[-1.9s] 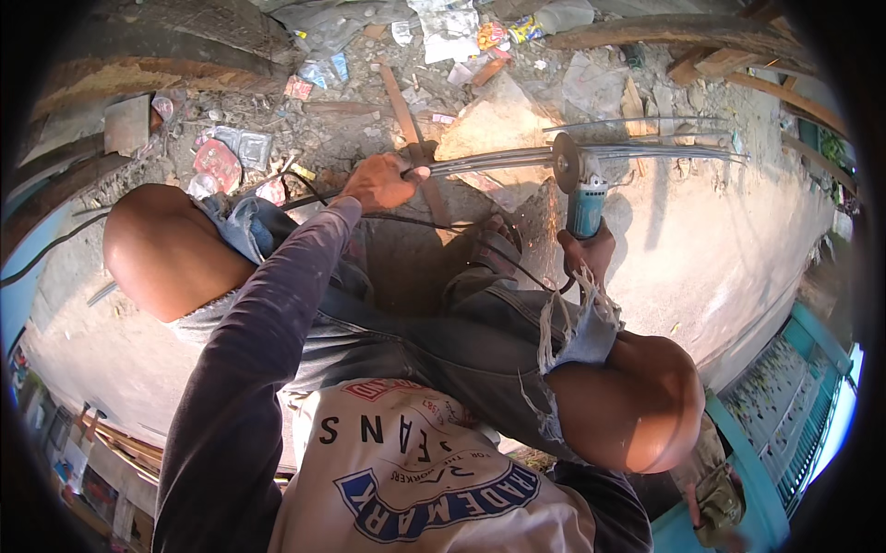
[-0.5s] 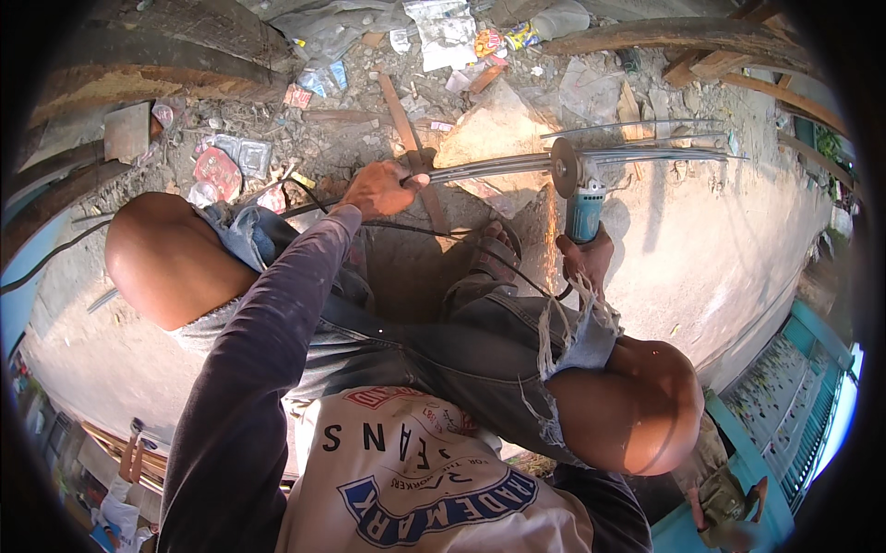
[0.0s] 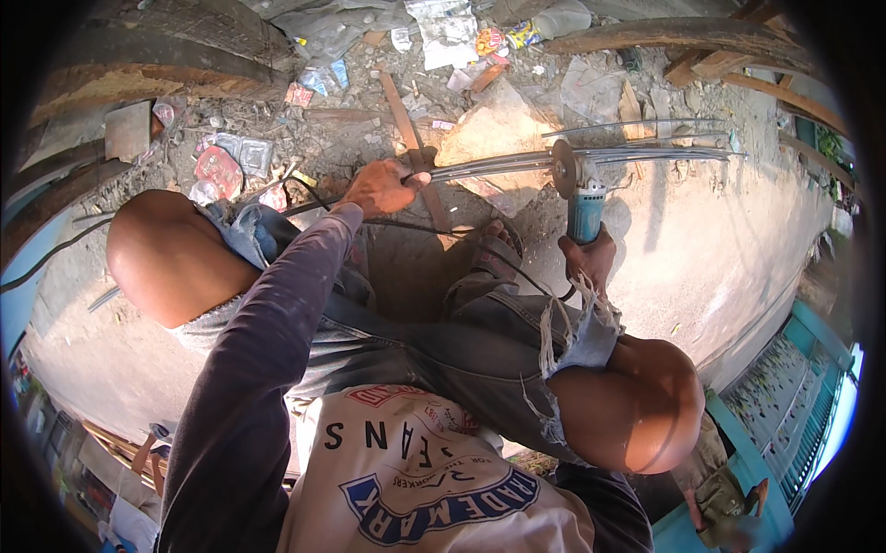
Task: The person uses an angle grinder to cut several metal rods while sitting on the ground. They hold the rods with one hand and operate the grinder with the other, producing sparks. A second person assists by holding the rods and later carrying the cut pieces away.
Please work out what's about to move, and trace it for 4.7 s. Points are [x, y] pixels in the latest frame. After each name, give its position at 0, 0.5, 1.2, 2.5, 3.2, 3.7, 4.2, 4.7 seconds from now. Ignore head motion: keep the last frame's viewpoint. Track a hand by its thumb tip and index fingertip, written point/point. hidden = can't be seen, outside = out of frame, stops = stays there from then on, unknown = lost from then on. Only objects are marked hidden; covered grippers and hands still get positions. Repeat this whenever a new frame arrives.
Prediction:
teal angle grinder: [584, 205] [589, 205] [594, 192] [587, 187] [589, 187] [586, 184] [577, 184] [585, 190]
left hand: [430, 178]/[403, 189] [428, 180]/[410, 182] [431, 176]/[417, 168] [431, 164]/[414, 167] [432, 162]/[417, 168] [428, 160]/[413, 164] [419, 166]/[403, 167] [430, 165]/[414, 163]
right hand: [567, 239]/[582, 234] [571, 237]/[586, 233] [578, 230]/[595, 225] [572, 223]/[589, 219] [572, 224]/[588, 218] [569, 221]/[584, 214] [566, 223]/[584, 219] [570, 227]/[588, 222]

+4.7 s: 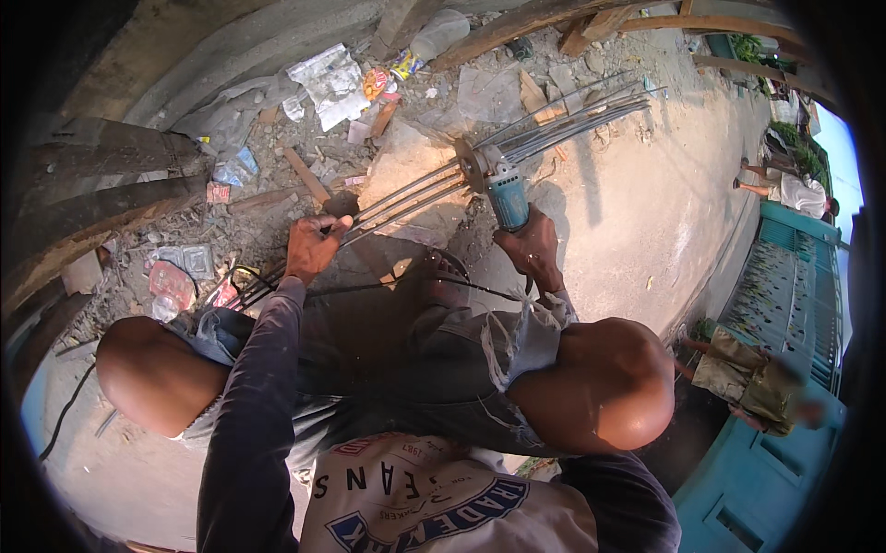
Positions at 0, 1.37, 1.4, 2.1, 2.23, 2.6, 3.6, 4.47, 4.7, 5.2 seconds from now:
teal angle grinder: [503, 191] [481, 184] [495, 190] [502, 183] [502, 183] [508, 189] [539, 250] [545, 258] [554, 267] [578, 290]
bundle of thin metal rods: [388, 207] [368, 205] [384, 207] [388, 201] [389, 202] [391, 201] [387, 198] [365, 181] [358, 183] [447, 144]
left hand: [350, 223]/[336, 224] [340, 225]/[327, 231] [343, 224]/[328, 229] [347, 218]/[335, 220] [349, 218]/[337, 221] [348, 217]/[338, 224] [329, 256]/[327, 248] [261, 275]/[252, 265] [271, 265]/[261, 258] [454, 148]/[438, 153]
right hand: [500, 232]/[517, 219] [494, 233]/[511, 219] [497, 236]/[513, 222] [498, 225]/[514, 211] [498, 227]/[514, 213] [501, 230]/[517, 218] [515, 274]/[526, 273] [517, 281]/[526, 279] [525, 288]/[533, 290] [548, 304]/[554, 303]

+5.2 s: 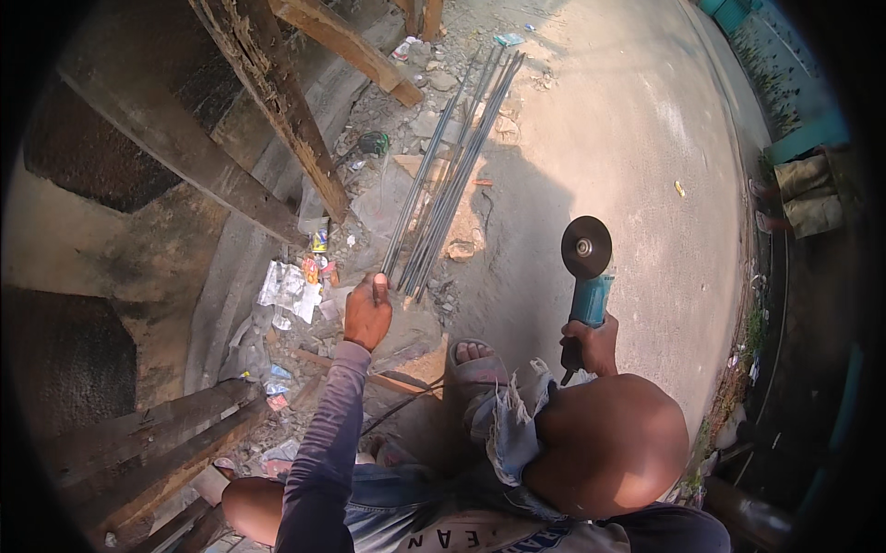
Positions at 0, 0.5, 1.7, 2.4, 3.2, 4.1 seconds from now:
teal angle grinder: [588, 290] [601, 284] [627, 308] [624, 304] [558, 283] [468, 282]
bundle of thin metal rods: [388, 270] [441, 225] [438, 227] [431, 229] [407, 320] [409, 333]
left hand: [383, 276]/[383, 285] [478, 123]/[472, 134] [491, 118]/[483, 114] [486, 116]/[475, 116] [351, 345]/[347, 353] [387, 390]/[388, 410]
right hand: [566, 327]/[576, 319] [580, 314]/[586, 310] [604, 332]/[606, 333] [601, 327]/[604, 329] [547, 320]/[550, 315] [491, 314]/[496, 290]

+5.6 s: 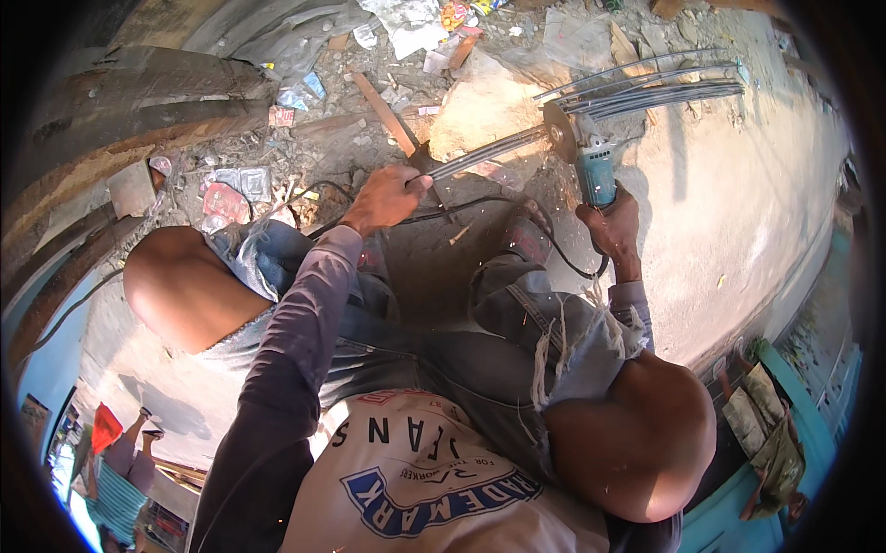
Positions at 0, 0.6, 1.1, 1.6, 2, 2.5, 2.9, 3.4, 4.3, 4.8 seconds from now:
teal angle grinder: [591, 167] [592, 169] [589, 164] [591, 165] [591, 165] [589, 167] [591, 168] [572, 157] [590, 182] [588, 174]
right hand: [582, 206]/[597, 196] [582, 210]/[597, 198] [581, 206]/[597, 196] [581, 207]/[596, 194] [581, 206]/[596, 196] [580, 209]/[595, 196] [579, 206]/[595, 194] [564, 199]/[582, 185] [576, 219]/[592, 206] [576, 215]/[594, 198]

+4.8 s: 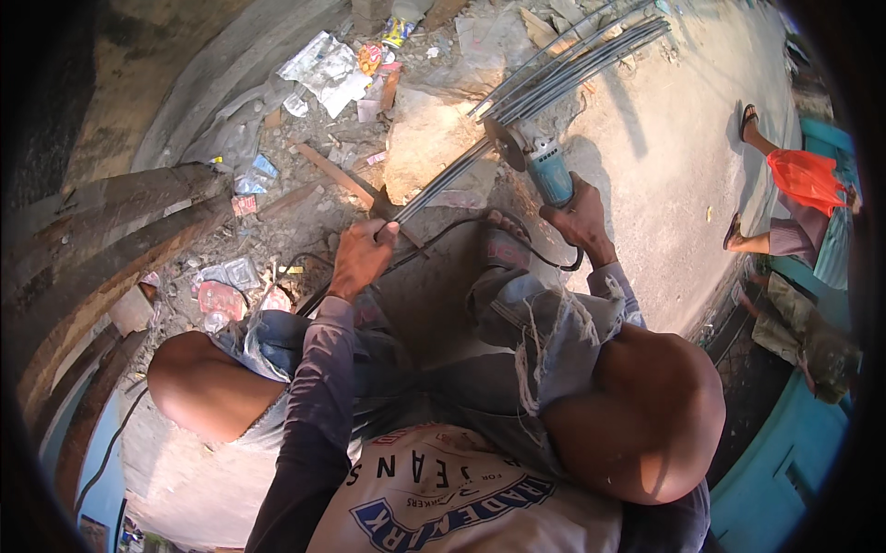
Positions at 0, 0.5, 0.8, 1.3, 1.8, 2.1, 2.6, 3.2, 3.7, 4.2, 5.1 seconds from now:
left hand: [395, 226]/[385, 236] [397, 226]/[387, 236] [395, 222]/[387, 234] [394, 221]/[387, 233] [395, 222]/[386, 235] [395, 220]/[389, 229] [398, 222]/[394, 230] [397, 222]/[393, 229] [398, 221]/[394, 225] stops

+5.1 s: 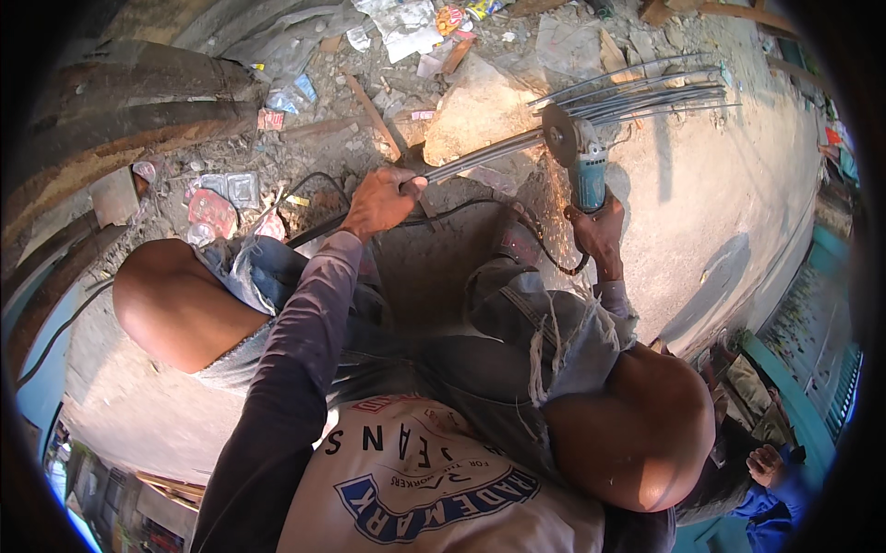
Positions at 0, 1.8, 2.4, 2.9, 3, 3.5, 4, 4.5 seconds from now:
right hand: [567, 206]/[583, 191] [569, 220]/[582, 209] stops

